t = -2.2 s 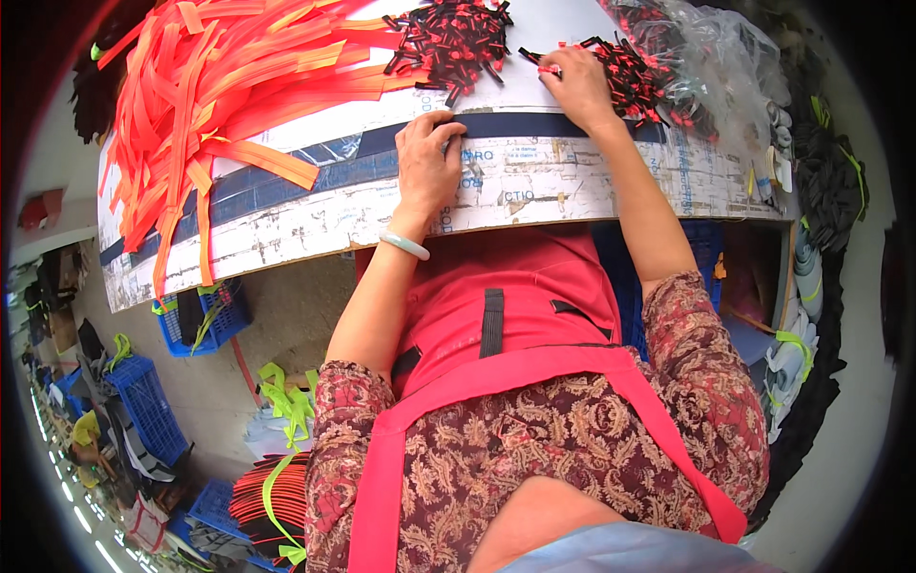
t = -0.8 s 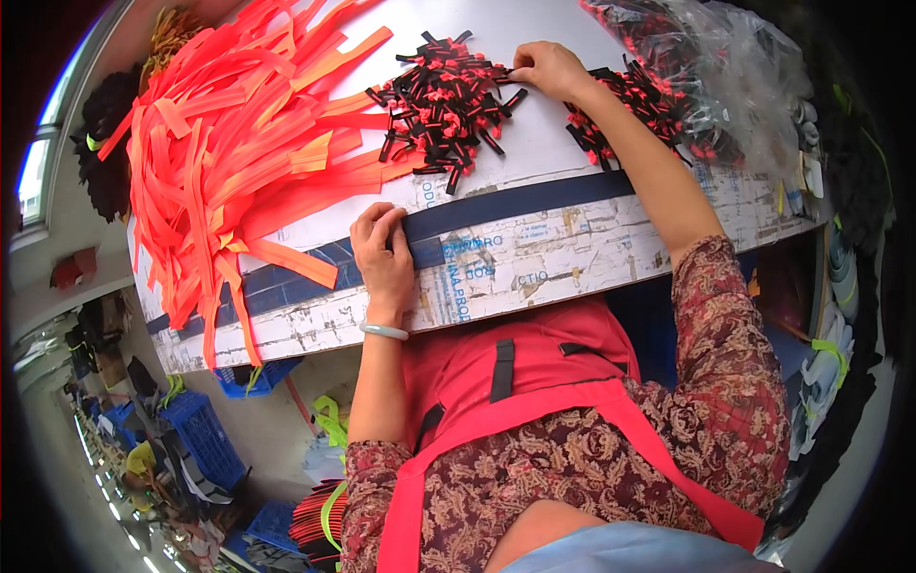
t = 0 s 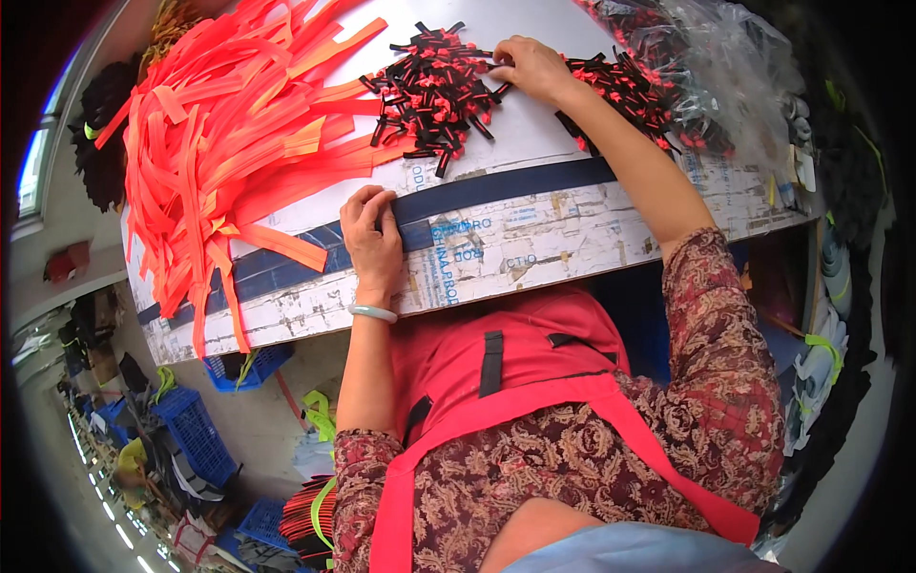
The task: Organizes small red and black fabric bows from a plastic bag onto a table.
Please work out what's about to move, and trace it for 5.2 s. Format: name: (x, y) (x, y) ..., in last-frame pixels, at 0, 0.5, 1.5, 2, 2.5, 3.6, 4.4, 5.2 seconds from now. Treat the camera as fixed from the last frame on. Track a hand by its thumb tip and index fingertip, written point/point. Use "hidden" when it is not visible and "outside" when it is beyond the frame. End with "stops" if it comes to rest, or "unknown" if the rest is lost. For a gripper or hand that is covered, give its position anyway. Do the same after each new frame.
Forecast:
small red and black bow: (485, 59) (519, 65) hidden hidden hidden hidden hidden hidden
right hand: (493, 69)/(500, 58) (532, 67)/(542, 61) (573, 89)/(567, 78) (504, 79)/(514, 74) (516, 92)/(509, 69) (478, 84)/(469, 62) (536, 85)/(548, 79) (561, 98)/(555, 87)

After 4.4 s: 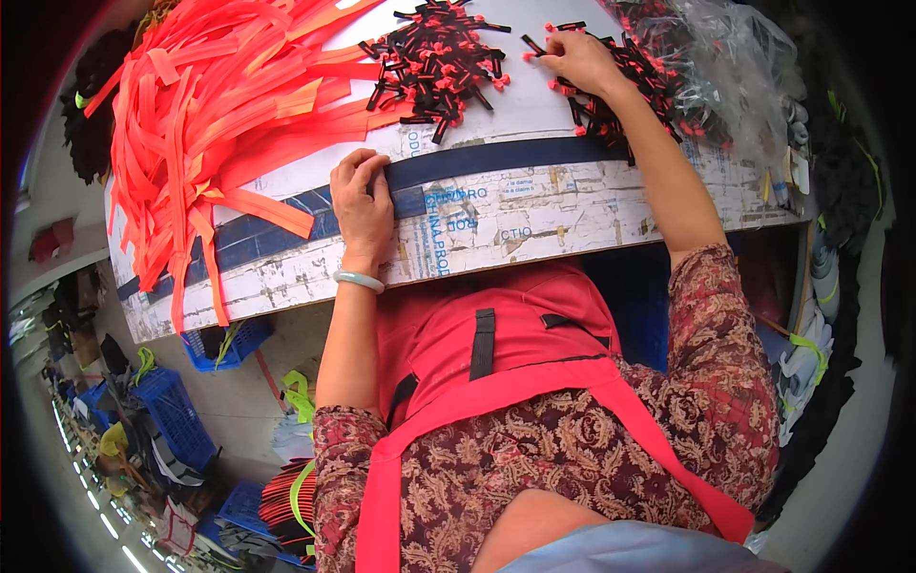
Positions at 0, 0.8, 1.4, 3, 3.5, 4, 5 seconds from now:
small red and black bow: hidden hidden hidden (526, 44) (533, 31) (540, 23) hidden
right hand: (539, 63)/(552, 59) (565, 78)/(559, 66) (514, 48)/(514, 45) (525, 42)/(517, 32) (526, 34)/(532, 30) (532, 26)/(537, 14) (550, 48)/(555, 37)

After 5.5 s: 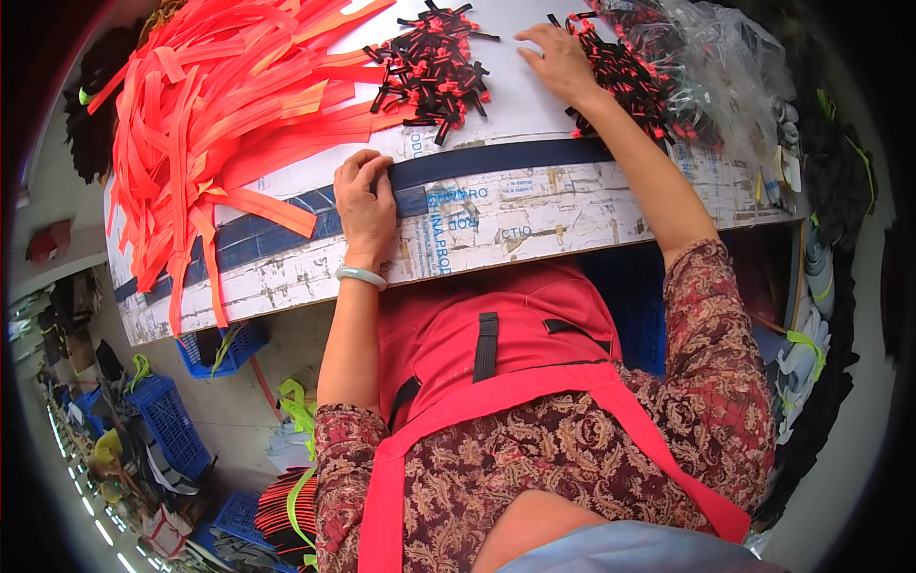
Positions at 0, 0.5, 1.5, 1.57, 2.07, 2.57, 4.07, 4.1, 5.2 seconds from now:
right hand: (519, 52)/(517, 35) (483, 46)/(486, 34) (495, 29)/(504, 26) (508, 27)/(515, 26) (464, 26)/(469, 14) (492, 17)/(491, 3) (497, 25)/(492, 16) (501, 24)/(495, 14) (449, 11)/(451, 0)

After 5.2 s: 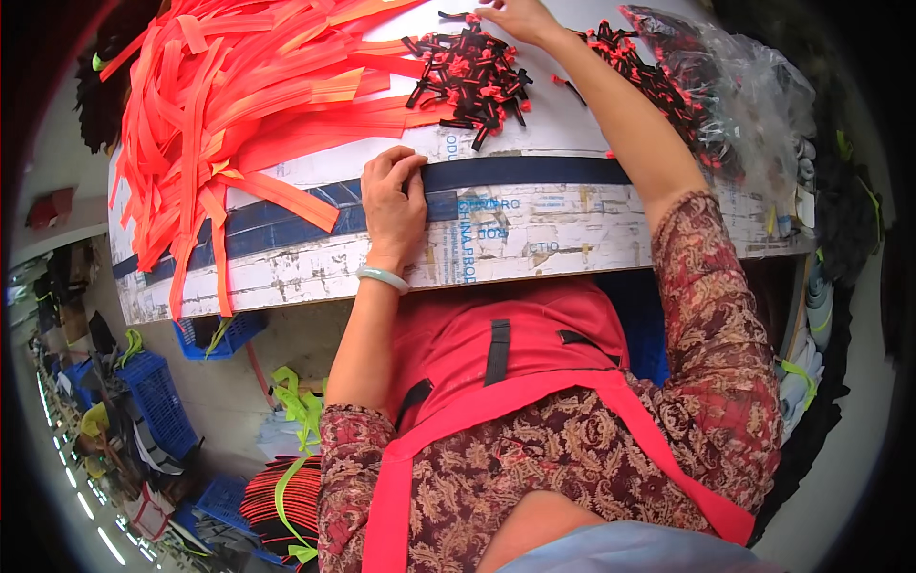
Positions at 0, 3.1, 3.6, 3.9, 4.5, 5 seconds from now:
right hand: (482, 13)/(484, 1) (554, 105)/(565, 86) (570, 106)/(580, 98) (514, 83)/(527, 69) (518, 83)/(523, 74) (566, 95)/(573, 88)

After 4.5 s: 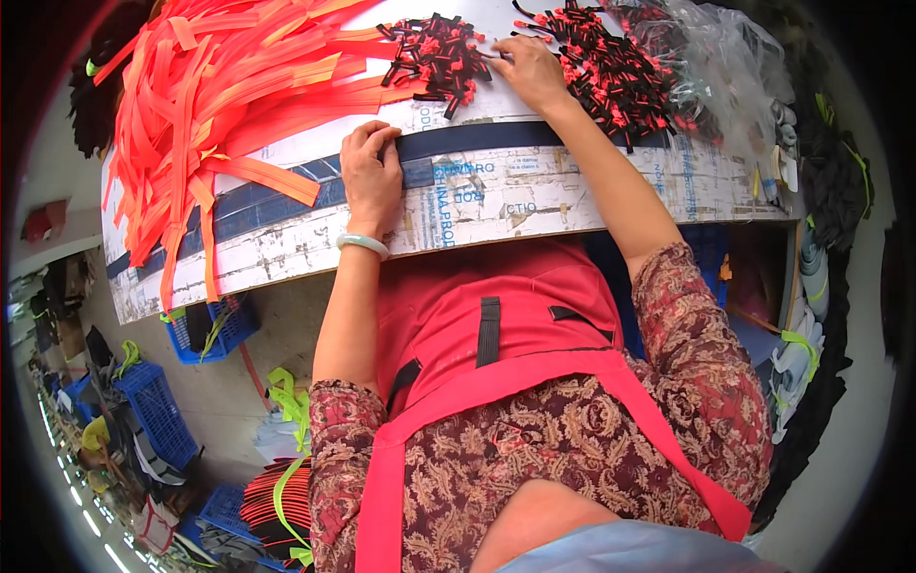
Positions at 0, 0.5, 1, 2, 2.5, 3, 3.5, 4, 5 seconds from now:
right hand: (493, 60)/(497, 52) (540, 69)/(547, 63) (512, 76)/(513, 70) (497, 64)/(502, 57) (492, 52)/(496, 39) (487, 49)/(499, 46) (511, 41)/(518, 25) (504, 68)/(517, 64) (485, 45)/(491, 38)

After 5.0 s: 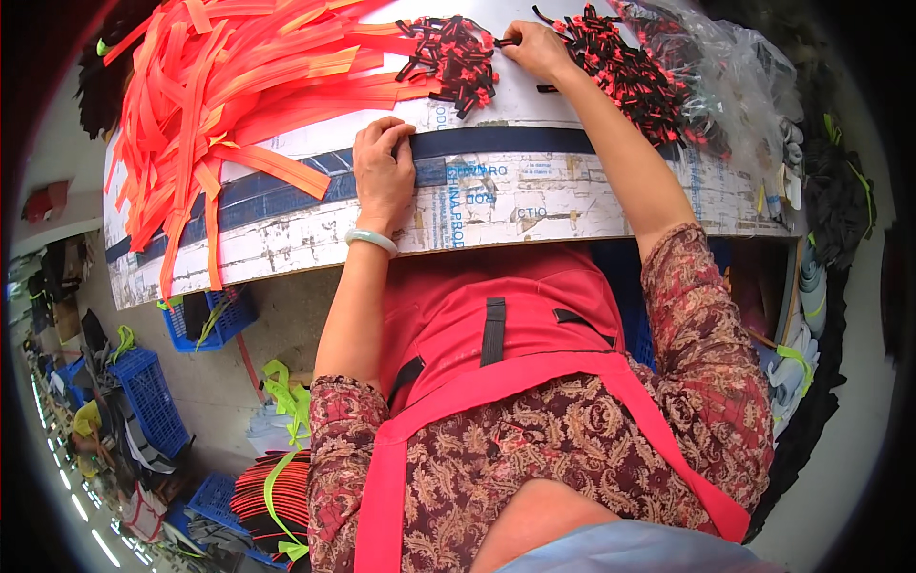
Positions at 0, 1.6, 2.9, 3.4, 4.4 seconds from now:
right hand: (502, 47)/(508, 40) (541, 43)/(554, 32) (525, 81)/(529, 67) (516, 97)/(520, 89) (544, 113)/(550, 106)

